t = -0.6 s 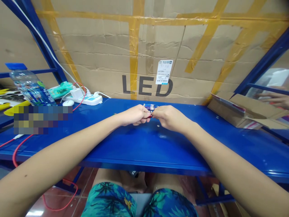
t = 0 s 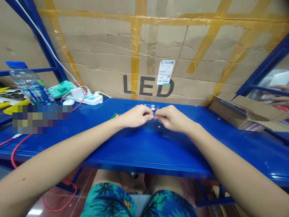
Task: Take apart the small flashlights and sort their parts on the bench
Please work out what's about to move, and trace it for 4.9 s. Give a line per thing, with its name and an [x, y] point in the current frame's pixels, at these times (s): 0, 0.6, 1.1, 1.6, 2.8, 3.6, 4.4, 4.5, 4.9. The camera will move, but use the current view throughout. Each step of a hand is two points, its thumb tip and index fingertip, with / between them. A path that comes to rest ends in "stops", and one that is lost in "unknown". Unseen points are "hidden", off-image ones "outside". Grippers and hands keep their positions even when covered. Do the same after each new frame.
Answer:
red mini flashlight: [153, 117] [155, 115] [155, 115] [154, 113] [153, 111] [152, 112] [153, 111] [154, 111] [149, 109]
red carabiner clip: hidden [181, 128] [181, 128] [181, 128] [160, 113] [156, 111] [157, 110] [157, 110] [154, 109]
left hand: [154, 117]/[150, 122] [154, 115]/[154, 118] [152, 115]/[152, 118] [155, 114]/[153, 114] [156, 115]/[157, 113] [152, 115]/[153, 116] [153, 114]/[154, 112] [154, 114]/[154, 112] [149, 111]/[149, 108]
right hand: [158, 117]/[160, 124] [155, 116]/[161, 119] [156, 115]/[160, 118] [182, 120]/[184, 122] [159, 115]/[159, 113] [157, 116]/[154, 119] [159, 109]/[152, 110] [159, 110]/[151, 112] [157, 110]/[150, 108]

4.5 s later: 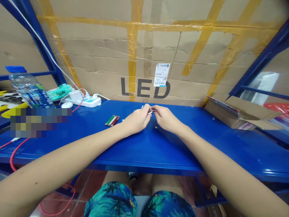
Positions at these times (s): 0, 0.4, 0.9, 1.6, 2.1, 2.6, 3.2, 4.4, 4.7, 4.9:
left hand: [150, 115]/[151, 113] [146, 112]/[146, 109] [147, 109]/[147, 109] [134, 90]/[149, 98] [138, 92]/[150, 102] [139, 93]/[151, 104] stops
right hand: [155, 111]/[148, 113] [153, 111]/[147, 110] [150, 116]/[149, 119] [149, 116]/[146, 119] [148, 117]/[144, 118] [147, 117]/[147, 120] [148, 119]/[147, 123] [147, 118]/[148, 123] [148, 118]/[147, 123] [148, 118]/[146, 122]

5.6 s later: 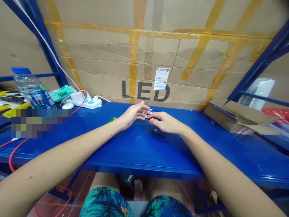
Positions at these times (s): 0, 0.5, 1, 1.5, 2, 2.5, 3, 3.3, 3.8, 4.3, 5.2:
red mini flashlight: [149, 118] [154, 118] [150, 114] [149, 113] [148, 103] [149, 107] stops
red carabiner clip: hidden hidden [159, 115] [157, 114] [155, 104] hidden hidden hidden hidden hidden hidden
left hand: [146, 102]/[150, 109] [151, 117]/[151, 116] [147, 114]/[147, 114] [145, 113]/[144, 113] [143, 102]/[145, 101] [142, 107]/[146, 107] [144, 106]/[149, 108] stops
right hand: [150, 120]/[145, 122] [154, 123]/[151, 119] [158, 117]/[157, 115] [160, 115]/[157, 115] [156, 104]/[154, 104] [155, 107]/[151, 108] [159, 108]/[151, 109] [159, 108]/[153, 110] [157, 108]/[151, 109] stops

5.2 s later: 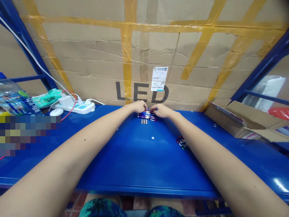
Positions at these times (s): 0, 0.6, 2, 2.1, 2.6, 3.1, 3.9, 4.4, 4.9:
red mini flashlight: [106, 133] [106, 133] [106, 133] [115, 131] [158, 124] [156, 127] [156, 127] [155, 128] [150, 128]
left hand: [142, 111]/[147, 112] [117, 115]/[120, 116] [117, 125]/[120, 125] [121, 125]/[124, 126] [135, 126]/[138, 126] [142, 128]/[145, 124] [146, 132]/[149, 130] [142, 131]/[143, 132] [141, 129]/[142, 131]
right hand: [156, 112]/[147, 112] [170, 113]/[166, 115] [109, 143]/[115, 137] [116, 142]/[121, 138] [159, 128]/[152, 120] [157, 130]/[149, 123] [157, 131]/[151, 124] [156, 131]/[153, 130] [152, 132]/[147, 132]

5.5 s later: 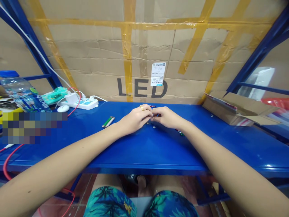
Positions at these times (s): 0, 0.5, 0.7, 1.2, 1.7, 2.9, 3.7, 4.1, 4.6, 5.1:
red mini flashlight: [152, 116] [152, 118] [152, 119] [152, 117] [152, 117] [152, 116] [133, 103] [140, 105] [144, 111] [146, 114]
small flashlight end cap: hidden hidden hidden hidden hidden hidden [130, 123] [150, 108] [147, 110] [148, 114]
silver button battery: [148, 124] [148, 124] [148, 124] [148, 124] [148, 124] [151, 114] hidden hidden hidden hidden
silver button battery: [145, 123] [145, 123] [146, 122] [152, 115] [152, 114] hidden hidden hidden hidden hidden
left hand: [151, 116]/[152, 120] [145, 122]/[146, 123] [146, 122]/[146, 124] [151, 115]/[153, 116] [148, 116]/[151, 117] [150, 114]/[152, 116] [133, 98]/[133, 96] [142, 106]/[143, 105] [147, 114]/[147, 114] [145, 112]/[145, 121]
right hand: [152, 119]/[148, 120] [154, 120]/[149, 120] [154, 121]/[148, 122] [153, 120]/[147, 120] [153, 120]/[149, 120] [153, 120]/[150, 120] [132, 123]/[132, 123] [150, 109]/[150, 110] [148, 110]/[148, 111] [149, 114]/[149, 120]

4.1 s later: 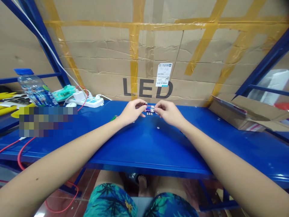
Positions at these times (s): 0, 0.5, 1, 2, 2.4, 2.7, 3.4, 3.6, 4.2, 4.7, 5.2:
red mini flashlight: [145, 105] [149, 111] [151, 114] [153, 117] [154, 116] [153, 118] [154, 118] [154, 119] [154, 118] [157, 116] [157, 116]
small flashlight end cap: [155, 108] [151, 110] [152, 114] [155, 116] [155, 116] [155, 118] [156, 118] [156, 118] [156, 117] hidden hidden
left hand: [147, 106]/[147, 105] [152, 114]/[152, 115] [150, 112]/[149, 121] [153, 118]/[152, 119] [153, 117]/[154, 119] [152, 119]/[152, 121] [154, 117]/[153, 120] [153, 119]/[153, 120] [154, 118]/[153, 121] [151, 118]/[155, 122] [156, 119]/[153, 123]
right hand: [154, 109]/[155, 111] [152, 110]/[153, 111] [154, 114]/[153, 120] [154, 119]/[158, 122] [156, 118]/[159, 121] [157, 120]/[159, 122] [156, 120]/[160, 123] [157, 120]/[160, 123] [157, 121]/[160, 123] [157, 119]/[161, 121] [157, 118]/[161, 120]

